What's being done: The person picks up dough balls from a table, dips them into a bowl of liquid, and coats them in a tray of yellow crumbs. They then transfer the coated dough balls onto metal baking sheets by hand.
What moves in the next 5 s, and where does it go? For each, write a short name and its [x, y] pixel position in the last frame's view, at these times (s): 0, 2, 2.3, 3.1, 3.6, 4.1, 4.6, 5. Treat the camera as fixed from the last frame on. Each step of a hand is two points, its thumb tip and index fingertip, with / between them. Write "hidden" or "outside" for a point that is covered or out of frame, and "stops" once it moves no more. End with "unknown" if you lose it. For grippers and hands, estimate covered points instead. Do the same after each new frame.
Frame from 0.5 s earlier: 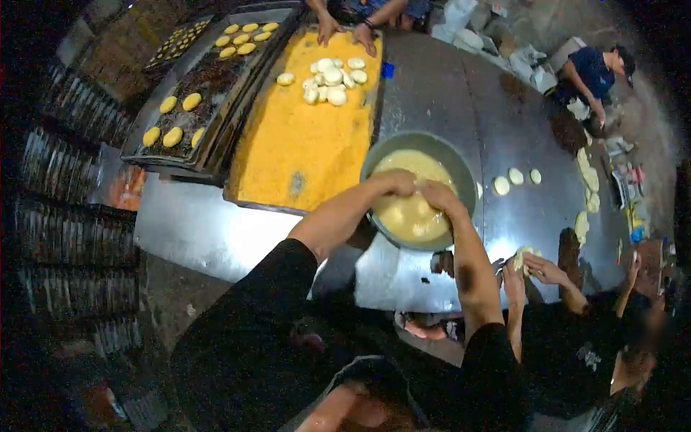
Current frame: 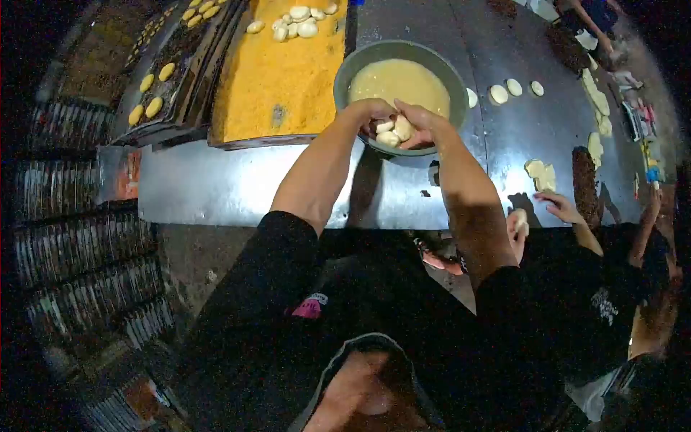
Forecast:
bunch of wet dough balls: [392, 132] [306, 33] [306, 33] [306, 33] [306, 33] [306, 33] [306, 33] hidden
white dough ball: [471, 98] [471, 98] [476, 98] [491, 97] [495, 102] [473, 73] [408, 90] hidden
white dough ball: [498, 94] [498, 94] [498, 94] [498, 94] [508, 91] [486, 60] [420, 65] hidden
white dough ball: [514, 87] [514, 87] [514, 87] [547, 101] [525, 100] [514, 93] [468, 98] hidden
white dough ball: [537, 89] [537, 89] [537, 89] [537, 89] [537, 89] [513, 70] [462, 63] hidden
left hand: [396, 115]/[394, 124] [410, 72]/[414, 61] [477, 90]/[478, 86] [499, 94]/[496, 81] [508, 94]/[508, 81] [491, 67]/[483, 55] [435, 67]/[424, 54] [393, 97]/[390, 84]
right hand: [394, 104]/[387, 118] [500, 115]/[504, 113] [501, 88]/[510, 89] [552, 88]/[549, 89] [531, 81]/[537, 84] [505, 75]/[513, 70] [460, 74]/[459, 63] [482, 52]/[484, 47]

